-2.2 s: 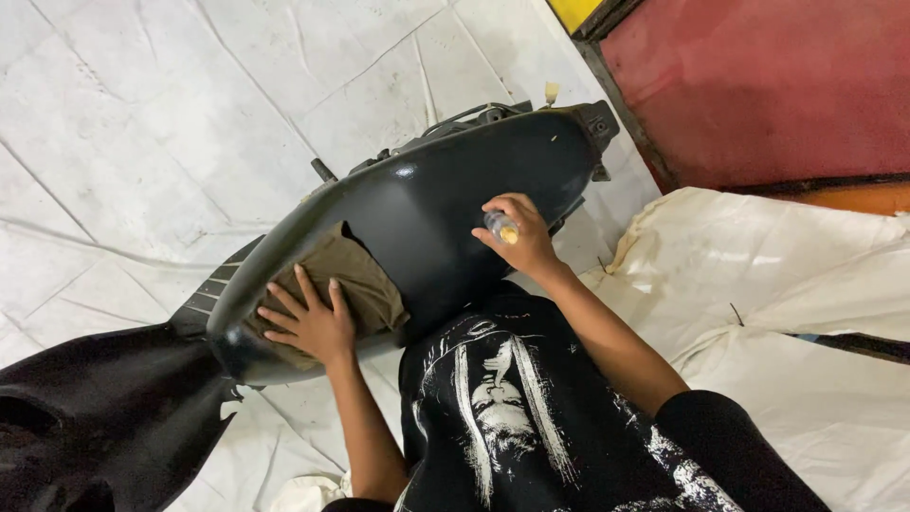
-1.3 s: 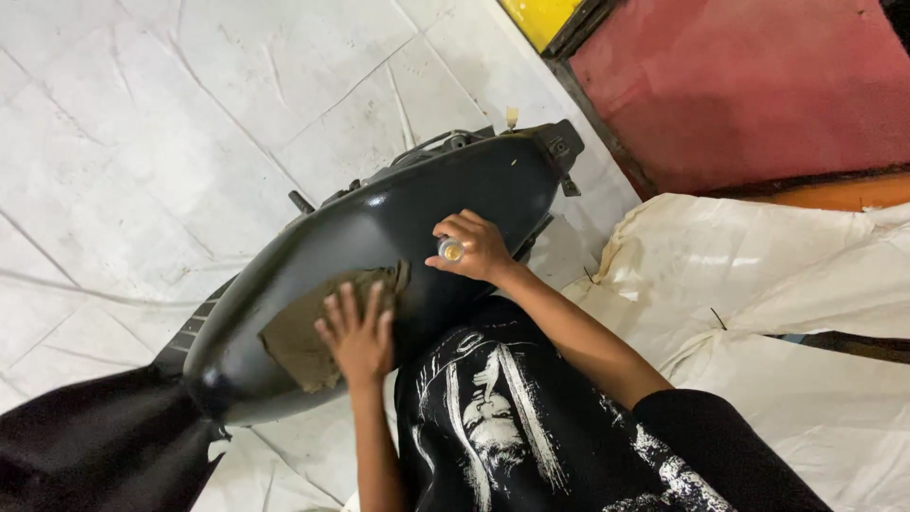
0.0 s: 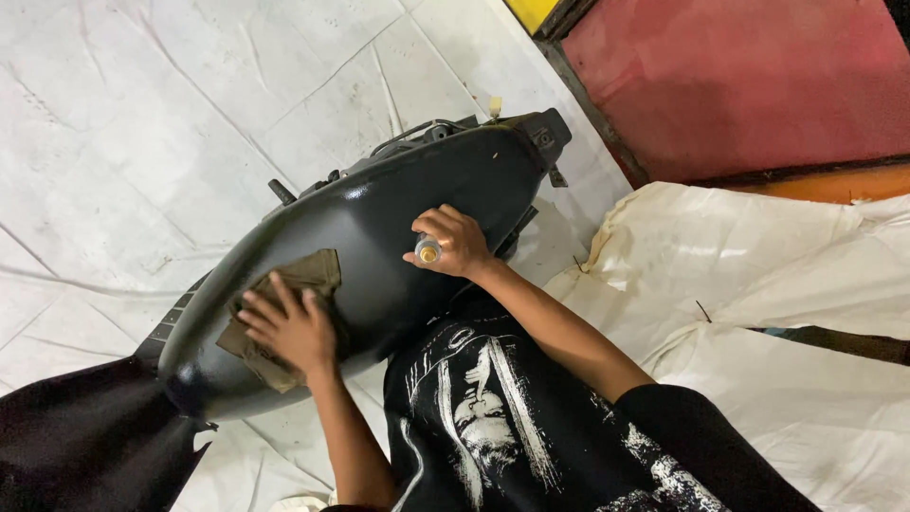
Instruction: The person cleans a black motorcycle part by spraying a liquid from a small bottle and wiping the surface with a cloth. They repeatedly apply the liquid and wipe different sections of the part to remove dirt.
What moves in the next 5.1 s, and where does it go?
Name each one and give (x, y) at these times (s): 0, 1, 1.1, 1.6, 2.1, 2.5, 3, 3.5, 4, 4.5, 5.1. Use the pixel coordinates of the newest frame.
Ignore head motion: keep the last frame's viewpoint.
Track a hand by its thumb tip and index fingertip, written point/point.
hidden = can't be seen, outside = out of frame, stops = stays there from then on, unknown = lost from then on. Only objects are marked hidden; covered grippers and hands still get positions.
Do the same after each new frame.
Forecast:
olive-brown cloth: (283, 316) (275, 309) (288, 325) (277, 313) (282, 294) (299, 301) (310, 298) (331, 283) (321, 290) (296, 283) (336, 273)
small clear spray bottle with gold nozzle: (428, 250) (429, 249) (427, 251) (426, 253) (425, 252) (421, 254) (426, 251) (474, 176) (467, 174) (478, 178) (481, 170)
left hand: (313, 292)/(277, 274) (281, 293)/(243, 286) (338, 285)/(310, 262) (308, 281)/(264, 271) (295, 286)/(254, 278) (351, 285)/(333, 257) (382, 278)/(373, 249) (420, 268)/(415, 236) (402, 255)/(382, 223) (320, 273)/(285, 260) (379, 249)/(346, 229)
right hand: (405, 257)/(415, 232) (401, 258)/(412, 233) (402, 261)/(412, 235) (400, 262)/(411, 236) (399, 261)/(410, 235) (396, 264)/(406, 237) (399, 262)/(408, 235) (438, 182)/(458, 163) (432, 185)/(451, 163) (433, 193)/(448, 171) (450, 180)/(448, 165)

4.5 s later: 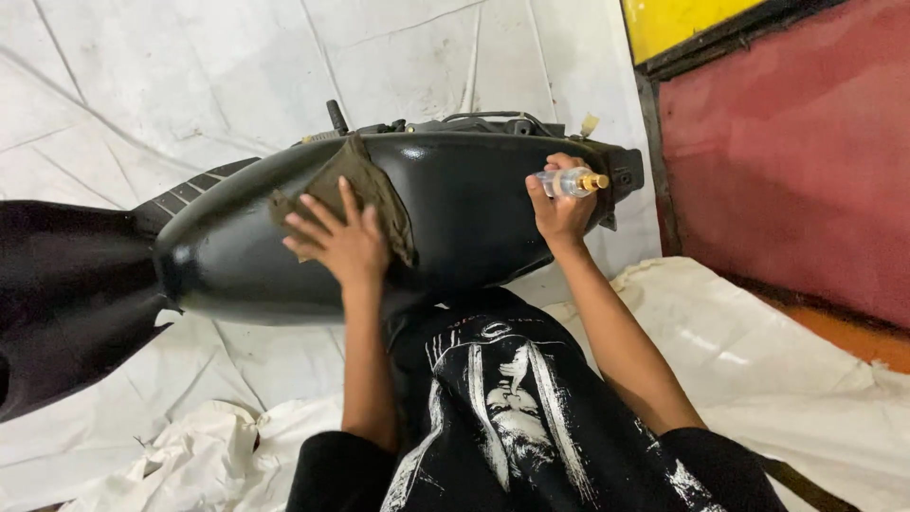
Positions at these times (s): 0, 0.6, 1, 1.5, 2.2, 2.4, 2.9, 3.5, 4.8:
olive-brown cloth: (343, 203) (385, 211) (414, 211) (382, 223) (293, 234) (270, 235) (251, 232) (243, 243) (262, 236)
small clear spray bottle with gold nozzle: (570, 182) (578, 176) (568, 175) (500, 191) (505, 176) stops
left hand: (369, 204)/(343, 177) (435, 208)/(415, 174) (431, 210)/(416, 173) (413, 241)/(403, 205) (300, 230)/(259, 198) (319, 210)/(294, 180) (258, 210)/(227, 188) (320, 225)/(295, 193) (344, 242)/(324, 204)
right hand: (522, 177)/(543, 162) (545, 171)/(545, 157) (523, 179)/(529, 160) (476, 193)/(499, 172) (486, 173)/(508, 156) stops

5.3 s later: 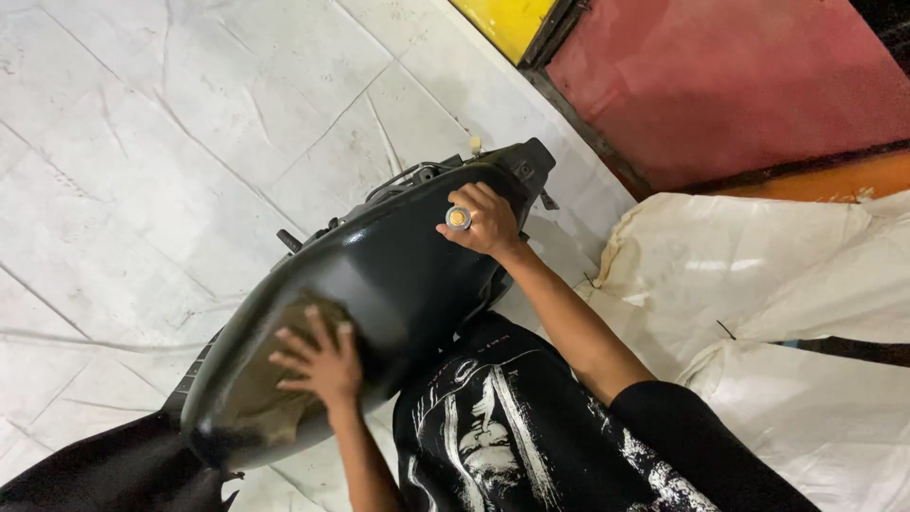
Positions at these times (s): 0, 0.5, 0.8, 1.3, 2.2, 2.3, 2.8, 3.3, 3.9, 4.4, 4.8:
olive-brown cloth: (283, 373) (264, 384) (305, 363) (302, 373) (271, 391) (294, 388) (280, 388) (269, 389) (283, 387) (268, 388) (297, 374)
left hand: (349, 329)/(308, 314) (305, 352)/(266, 342) (326, 355)/(288, 341) (359, 358)/(323, 334) (309, 356)/(267, 351) (354, 358)/(318, 339) (328, 352)/(289, 338) (315, 354)/(270, 346) (341, 349)/(297, 335) (273, 359)/(229, 364) (312, 373)/(266, 359)

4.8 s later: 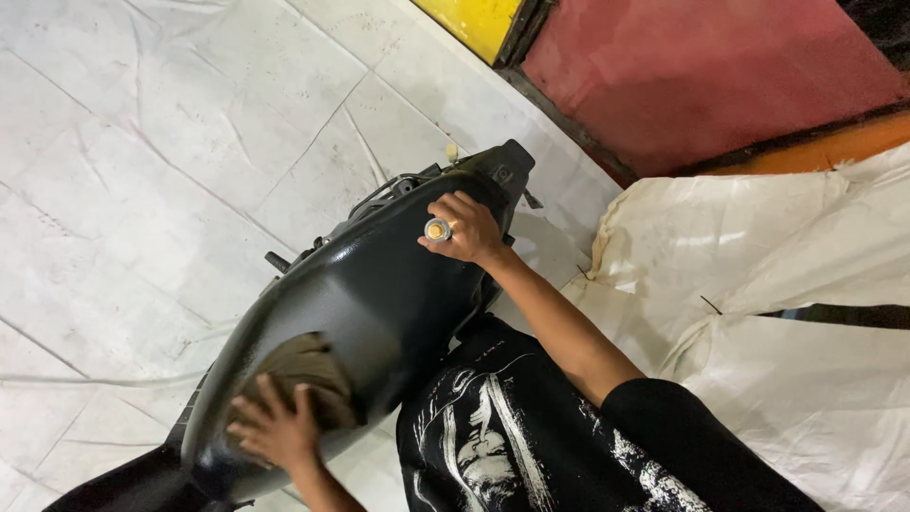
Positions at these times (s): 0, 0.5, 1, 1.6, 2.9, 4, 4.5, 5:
olive-brown cloth: (291, 393) (303, 392) (315, 384) (305, 384) (294, 384) (291, 390) (273, 408) (274, 399)
left hand: (307, 390)/(260, 380) (355, 376)/(306, 357) (382, 350)/(330, 333) (380, 339)/(337, 321) (341, 363)/(306, 345) (351, 358)/(315, 339) (334, 366)/(288, 355) (300, 370)/(253, 366)

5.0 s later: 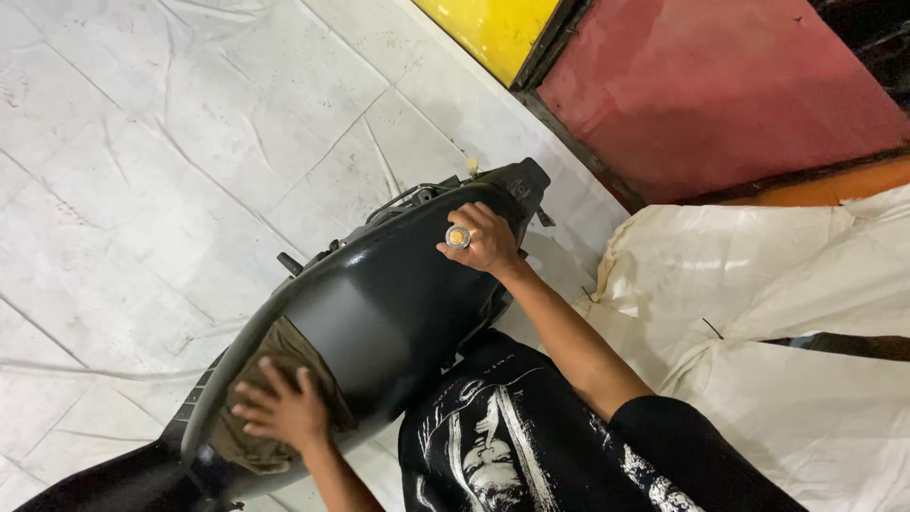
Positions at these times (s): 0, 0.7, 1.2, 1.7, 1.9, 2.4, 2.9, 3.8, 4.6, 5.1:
olive-brown cloth: (279, 398) (291, 402) (292, 395) (290, 389) (308, 382) (291, 397) (273, 413) (314, 379) (248, 363) (259, 390)
small clear spray bottle with gold nozzle: (458, 238) (457, 239) (457, 238) (456, 237) (457, 237) (457, 238) (456, 238) (451, 241) (456, 237) (456, 213)
left hand: (306, 371)/(259, 364) (340, 369)/(296, 357) (343, 354)/(303, 336) (301, 372)/(252, 372) (363, 356)/(323, 336) (342, 351)/(302, 338) (307, 369)/(255, 367) (347, 359)/(301, 345) (237, 339)/(206, 336) (252, 371)/(220, 368)
right hand: (441, 244)/(450, 220) (440, 245)/(450, 220) (440, 245)/(450, 218) (438, 245)/(450, 219) (441, 245)/(450, 220) (440, 246)/(450, 219) (438, 245)/(450, 220) (433, 249)/(443, 227) (421, 254)/(441, 229) (422, 240)/(436, 212)

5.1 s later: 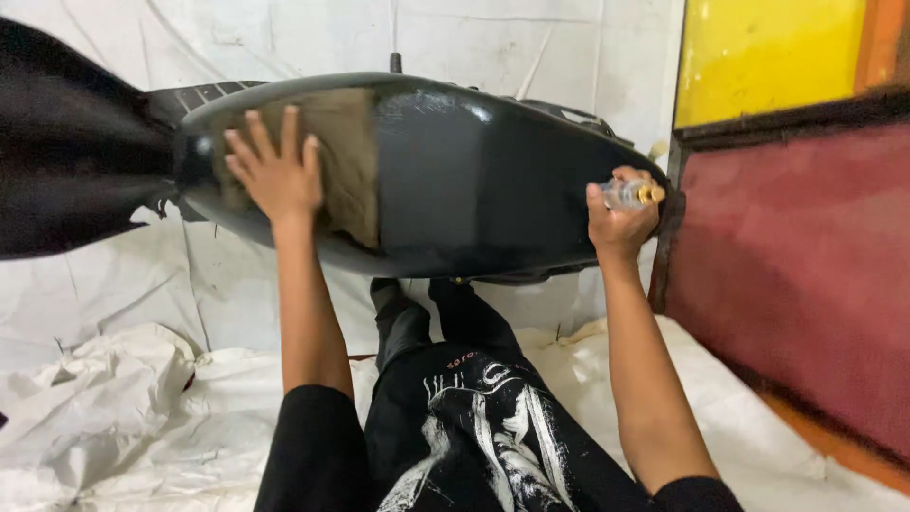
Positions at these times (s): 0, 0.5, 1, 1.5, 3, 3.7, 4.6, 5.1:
olive-brown cloth: (307, 164) (369, 153) (450, 144) (412, 164) (322, 190) (341, 215) (303, 203) (343, 218)
small clear spray bottle with gold nozzle: (631, 193) (623, 194) (631, 187) (624, 186) (615, 185) stops
left hand: (318, 142)/(295, 111) (390, 132)/(372, 90) (522, 190)/(526, 150) (478, 206)/(480, 165) (328, 174)/(294, 139) (410, 234)/(391, 195) (301, 178)/(260, 142) (354, 207)/(332, 161)
right hand: (582, 186)/(609, 176) (592, 186)/(619, 175) (595, 178)/(629, 168) stops

